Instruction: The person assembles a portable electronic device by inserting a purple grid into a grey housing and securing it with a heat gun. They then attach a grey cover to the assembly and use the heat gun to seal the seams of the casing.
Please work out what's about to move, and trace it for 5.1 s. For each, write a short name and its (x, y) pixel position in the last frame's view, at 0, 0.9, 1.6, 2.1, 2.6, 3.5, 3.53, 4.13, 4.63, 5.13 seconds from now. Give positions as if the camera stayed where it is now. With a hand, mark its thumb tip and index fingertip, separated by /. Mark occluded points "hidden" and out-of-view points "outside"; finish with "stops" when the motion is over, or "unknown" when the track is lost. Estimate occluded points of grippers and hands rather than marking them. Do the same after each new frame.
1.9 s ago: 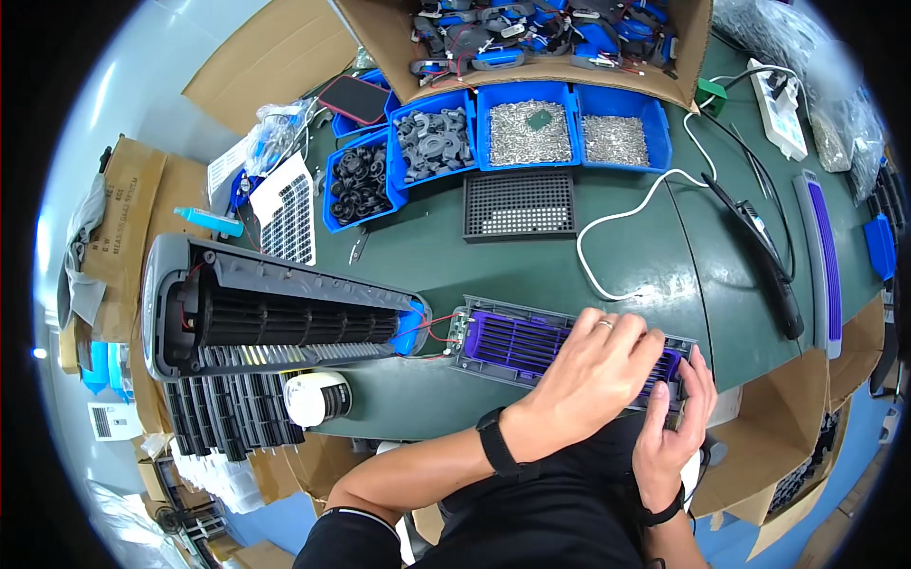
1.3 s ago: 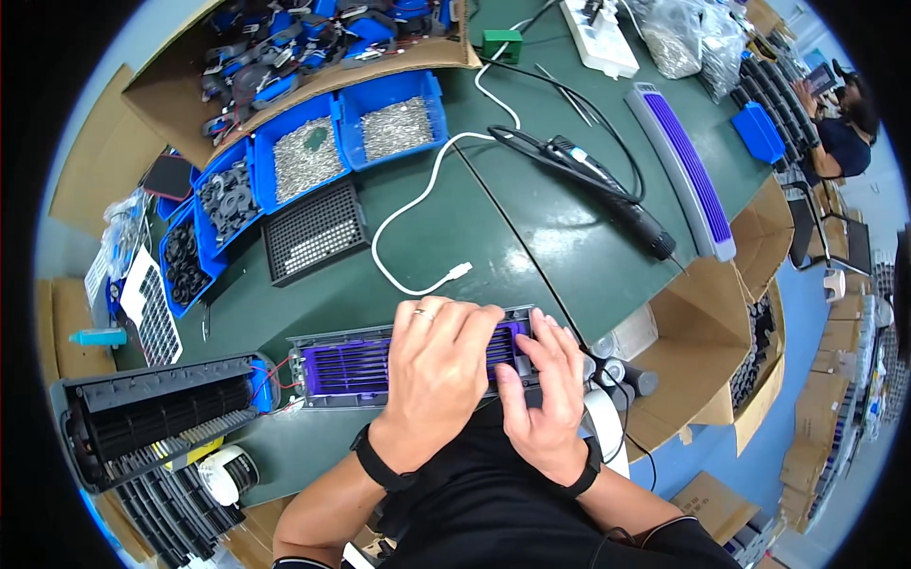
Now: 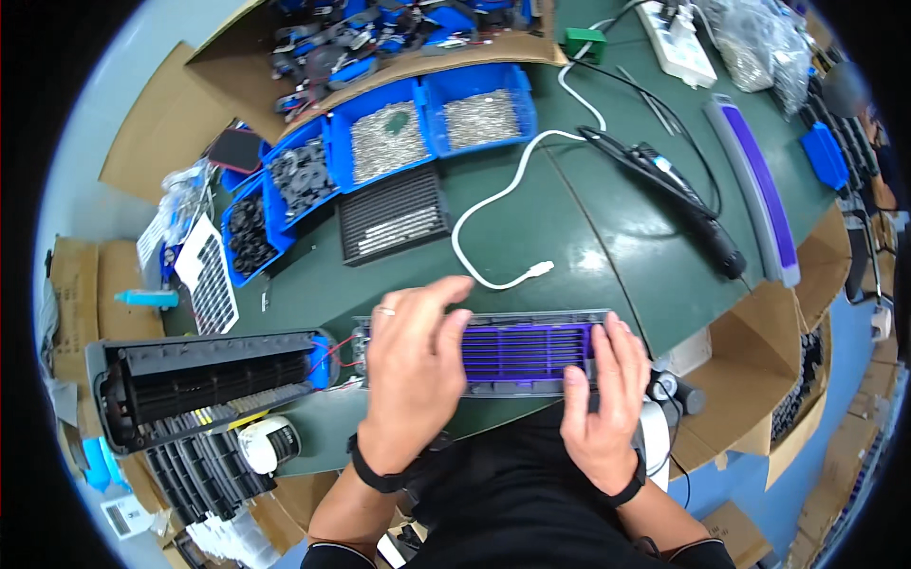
left hand: (455, 313)/(460, 284) (424, 325)/(419, 310) (456, 338)/(474, 325) (472, 355)/(506, 325) (527, 353)/(554, 322) (567, 318)/(554, 319) (566, 318)/(552, 319) (567, 318)/(557, 307) (561, 311)/(555, 290) (533, 360)/(521, 307)

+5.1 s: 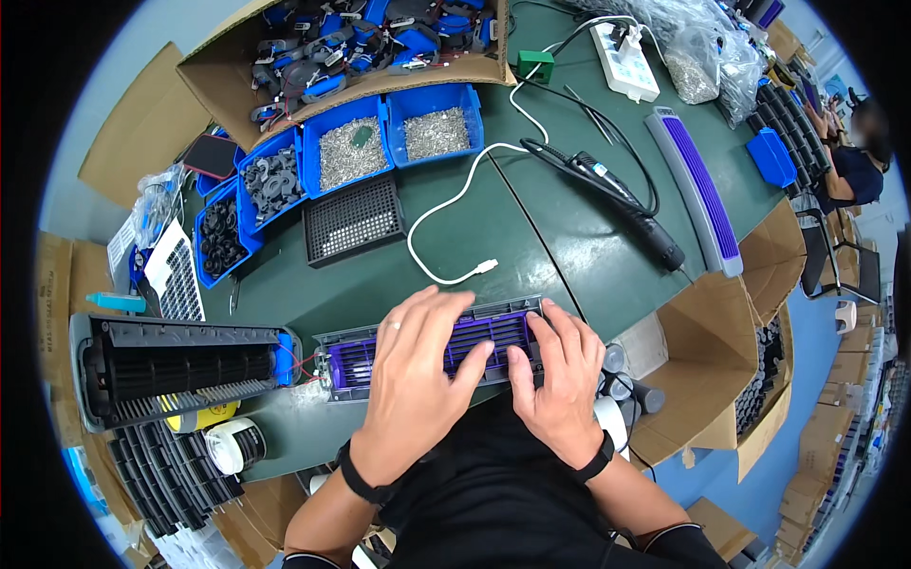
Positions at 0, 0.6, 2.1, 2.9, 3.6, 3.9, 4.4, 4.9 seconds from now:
grey front cover with purple grille: (434, 351) (442, 354) (434, 381) (411, 345) (433, 372) (434, 377) (444, 357) (429, 378)
left hand: (483, 349)/(470, 298) (515, 384)/(509, 351) (424, 395)/(429, 369) (380, 396)/(373, 362) (326, 382)/(326, 378) (330, 387)/(327, 379) (330, 383)/(334, 376) (413, 416)/(411, 365)
right hand: (512, 354)/(533, 315) (535, 354)/(545, 318) (530, 406)/(528, 328) (381, 424)/(371, 295) (389, 463)/(353, 334) (389, 469)/(349, 344) (379, 451)/(359, 318) (452, 355)/(436, 323)

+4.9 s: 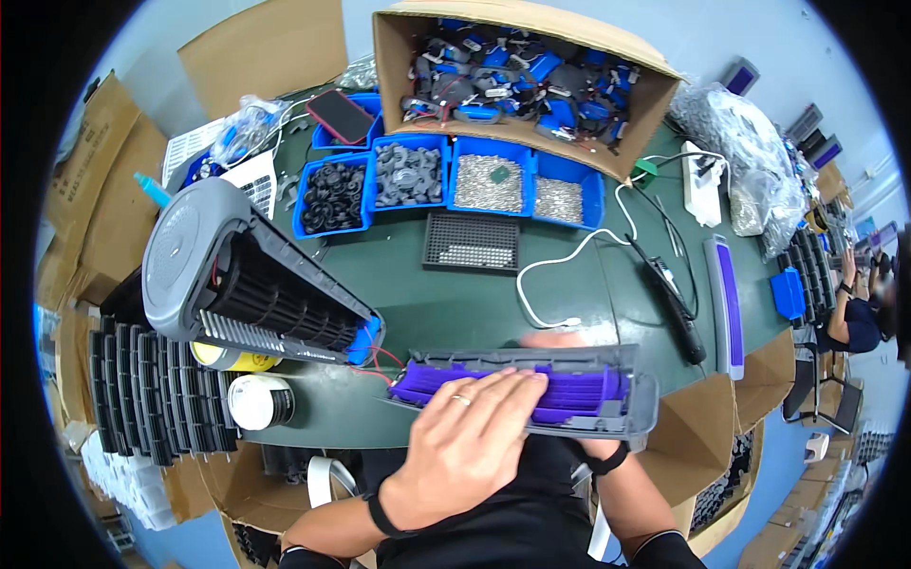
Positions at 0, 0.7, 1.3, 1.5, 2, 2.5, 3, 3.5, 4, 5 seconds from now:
grey front cover with purple grille: (520, 394) (490, 374) (489, 372) (490, 374) (489, 374) (492, 372) (491, 375) (488, 382) (487, 383) (483, 388)
white USB cable: (572, 256) (574, 257) (605, 258) (611, 262) (614, 260) (614, 255) (616, 255) (551, 164) stops
left hand: (505, 421)/(537, 377) (543, 392)/(543, 355) (551, 387)/(542, 347) (554, 389)/(544, 350) (557, 389)/(545, 353) (558, 387)/(544, 358) (556, 389)/(545, 359) (555, 398)/(551, 358) (570, 392)/(546, 345) (513, 409)/(522, 357)
right hand: (529, 382)/(528, 352) (565, 334)/(566, 323) (602, 346)/(609, 343) (601, 353)/(610, 352) (605, 358)/(614, 354) (610, 359)/(622, 354) (613, 360)/(629, 362) (600, 355)/(602, 326) (586, 364)/(579, 353) (591, 369)/(583, 356)

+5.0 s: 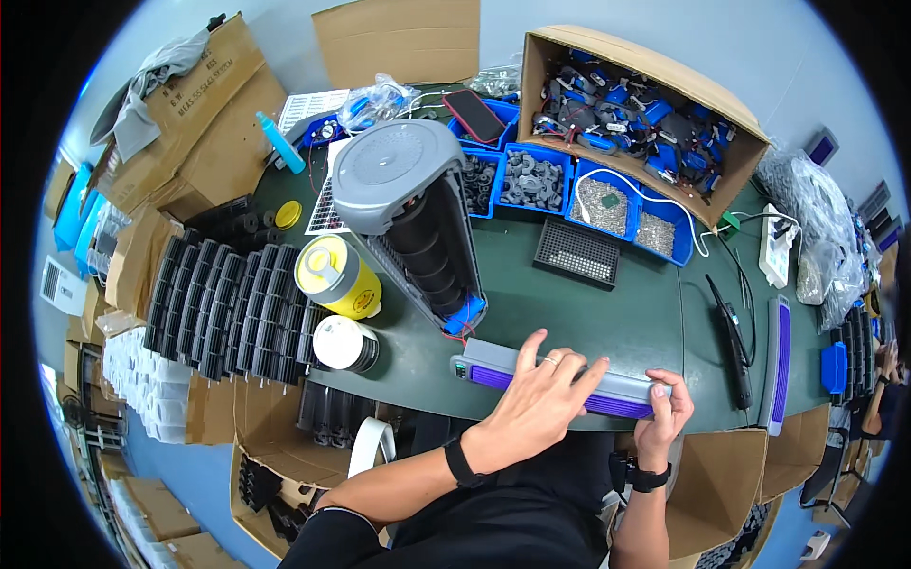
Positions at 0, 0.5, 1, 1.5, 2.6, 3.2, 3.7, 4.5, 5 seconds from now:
grey front cover with purple grille: (558, 384) (564, 384) (564, 382) (566, 382) (577, 332) (827, 334) (829, 295) (851, 274) (825, 179)
grey tower fan housing with black rotor: (413, 228) (413, 228) (413, 228) (413, 228) (433, 228) (634, 331) (704, 380) (736, 405) (712, 402)
left hand: (581, 408)/(603, 359) (585, 406)/(606, 366) (587, 405)/(607, 367) (588, 405)/(606, 366) (450, 162)/(410, 90) (501, 289)/(518, 280) (494, 332)/(507, 341) (525, 344)/(531, 337) (678, 412)/(629, 154)
right hand: (656, 388)/(649, 376) (658, 397)/(649, 390) (660, 397)/(651, 390) (658, 396)/(651, 387) (536, 340)/(528, 324) (830, 312)/(816, 296) (852, 285)/(832, 260) (874, 289)/(849, 258) (858, 250)/(801, 202)

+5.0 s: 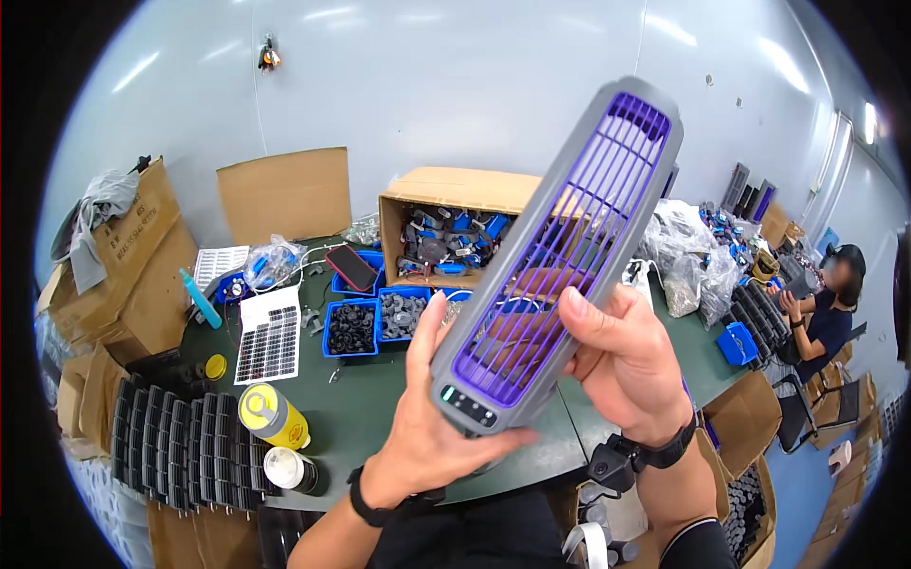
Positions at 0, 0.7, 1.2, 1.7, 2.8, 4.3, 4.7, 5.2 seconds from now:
grey front cover with purple grille: (558, 256) (589, 281) (608, 286) (648, 287) (553, 406) (486, 410) (470, 399) (462, 401)
grey tower fan housing with black rotor: (556, 429) (500, 431) (503, 445) (570, 448) (475, 471) (403, 488) (400, 483) (396, 454)
left hand: (529, 439)/(431, 299) (543, 403)/(489, 295) (561, 396)/(543, 271) (600, 414)/(559, 287) (472, 509)/(397, 380) (355, 519)/(303, 366) (372, 514)/(311, 362) (392, 505)/(315, 353)
right hand: (574, 292)/(534, 284) (603, 275)/(568, 278) (626, 291)/(587, 293) (652, 302)/(611, 300) (529, 445)/(479, 351) (468, 488)/(427, 358) (461, 482)/(418, 349) (452, 469)/(412, 363)

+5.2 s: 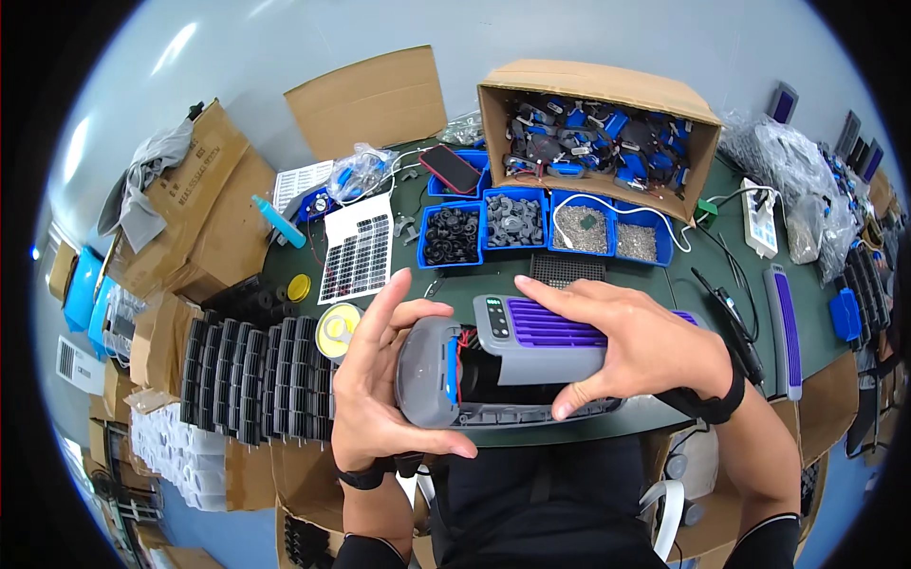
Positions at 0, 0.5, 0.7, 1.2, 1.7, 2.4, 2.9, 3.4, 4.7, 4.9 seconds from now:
grey front cover with purple grille: (584, 336) (556, 366) (550, 362) (543, 363) (566, 363) (539, 366) (538, 374) (568, 442) (593, 404) (611, 396)
grey tower fan housing with black rotor: (491, 381) (454, 374) (458, 369) (481, 377) (501, 378) (462, 393) (458, 395) (530, 457) (574, 449) (616, 364)
left hand: (480, 464)/(397, 271) (507, 456)/(432, 269) (515, 449)/(445, 266) (536, 434)/(498, 307) (510, 400)/(489, 332) (489, 401)/(468, 332) (487, 405)/(478, 334) (500, 494)/(509, 372) (520, 500)/(493, 435) (481, 366)/(487, 339)
right hand: (558, 420)/(524, 281) (561, 461)/(525, 304) (552, 459)/(526, 301) (536, 449)/(519, 301) (600, 438)/(591, 311) (578, 444)/(580, 321) (571, 441)/(579, 328) (609, 522)/(592, 416) (685, 384)/(650, 379) (696, 410)/(713, 343)

